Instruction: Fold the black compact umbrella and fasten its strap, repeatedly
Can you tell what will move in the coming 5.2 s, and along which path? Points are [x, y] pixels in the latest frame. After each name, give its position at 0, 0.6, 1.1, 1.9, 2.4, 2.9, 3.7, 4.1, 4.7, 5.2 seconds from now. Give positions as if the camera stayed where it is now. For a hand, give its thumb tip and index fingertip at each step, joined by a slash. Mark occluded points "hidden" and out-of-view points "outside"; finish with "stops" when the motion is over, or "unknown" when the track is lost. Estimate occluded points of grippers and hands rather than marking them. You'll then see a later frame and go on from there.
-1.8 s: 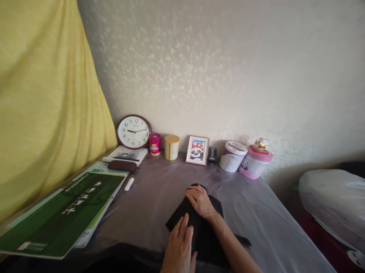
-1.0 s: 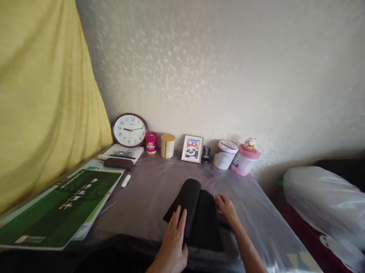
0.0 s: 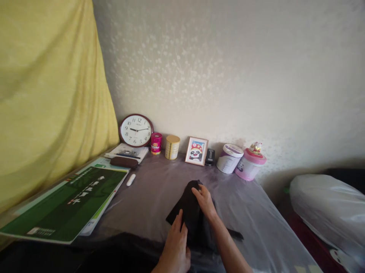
left hand: [181, 252]/[188, 217] [187, 237]/[188, 218] [182, 245]/[191, 214] [184, 251]/[188, 214] [180, 245]/[183, 210] [177, 240]/[177, 208] [180, 251]/[183, 213] [182, 253]/[184, 221] [187, 242]/[189, 221] [180, 246]/[187, 215]

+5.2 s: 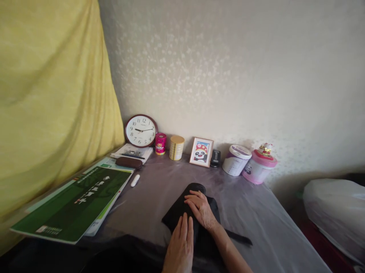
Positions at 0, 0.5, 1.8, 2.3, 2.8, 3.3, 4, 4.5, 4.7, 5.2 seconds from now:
black compact umbrella: [193, 216] [194, 216] [196, 214] [200, 220] [200, 221] [196, 220] [196, 220] [196, 215] [198, 217] [198, 219]
left hand: [184, 252]/[192, 219] [178, 256]/[186, 213] [181, 249]/[182, 212] [182, 256]/[186, 217] [183, 257]/[186, 217] [183, 256]/[185, 222] [188, 252]/[194, 220] [188, 253]/[189, 215] [190, 253]/[189, 216] [184, 255]/[187, 216]
right hand: [190, 201]/[184, 203] [208, 192]/[204, 188] unknown

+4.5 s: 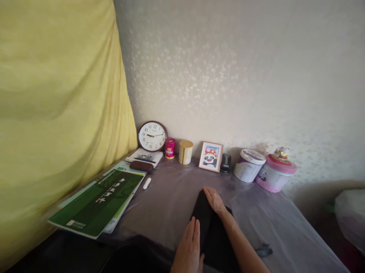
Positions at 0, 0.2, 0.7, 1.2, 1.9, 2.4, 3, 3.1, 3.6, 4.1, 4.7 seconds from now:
left hand: [197, 260]/[198, 222] [199, 261]/[198, 222] [193, 263]/[196, 222] [191, 265]/[195, 223] [196, 255]/[196, 222] [193, 260]/[200, 226] [196, 262]/[197, 223] [196, 262]/[197, 223] [191, 262]/[196, 223] [191, 262]/[193, 222] [190, 258]/[189, 219]
right hand: [205, 190]/[201, 190] [221, 195]/[218, 193] [231, 219]/[230, 218] [215, 202]/[213, 202] [198, 203]/[195, 207] [200, 217]/[193, 215] [224, 194]/[221, 193] [232, 202]/[228, 202] [226, 214]/[224, 217] [213, 202]/[212, 199] [200, 199]/[198, 197]

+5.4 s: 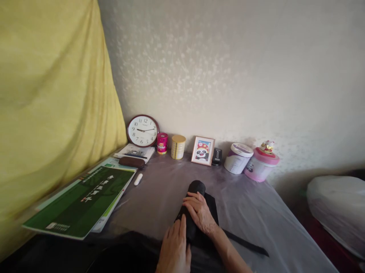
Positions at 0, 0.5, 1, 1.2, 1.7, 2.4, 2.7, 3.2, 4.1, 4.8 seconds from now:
left hand: [183, 247]/[183, 217] [182, 248]/[183, 216] [184, 249]/[183, 214] [182, 247]/[189, 212] [183, 235]/[182, 203] [182, 240]/[181, 208] [183, 245]/[182, 211] [181, 246]/[180, 215] [179, 242]/[181, 215] [182, 242]/[182, 214]
right hand: [188, 204]/[182, 206] [197, 182]/[193, 182] [190, 200]/[184, 202] [192, 197]/[186, 198] [219, 195]/[215, 193] [214, 203]/[213, 205] [202, 191]/[200, 191] [187, 192]/[185, 193] [186, 195]/[181, 198] [217, 198]/[214, 200]

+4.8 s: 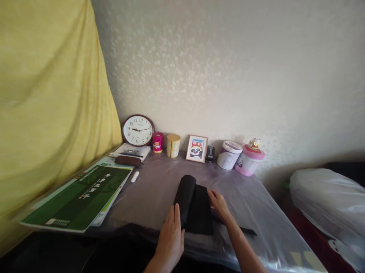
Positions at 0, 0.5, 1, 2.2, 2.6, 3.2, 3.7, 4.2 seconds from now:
left hand: [177, 230]/[177, 206] [175, 235]/[176, 205] [173, 235]/[175, 205] [172, 236]/[175, 207] [173, 232]/[175, 206] stops
right hand: [210, 191]/[206, 192] [197, 189]/[196, 189] [180, 188]/[180, 184] [184, 178]/[180, 180] [207, 185]/[204, 185] [193, 192]/[194, 187] [182, 191]/[180, 187] [184, 195]/[182, 189]

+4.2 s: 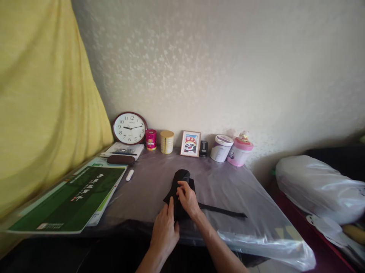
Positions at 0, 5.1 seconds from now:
black compact umbrella: [180, 196] [192, 207]
left hand: [172, 221]/[172, 198] [193, 236]/[183, 210]
right hand: [180, 188]/[178, 183] [195, 189]/[193, 188]

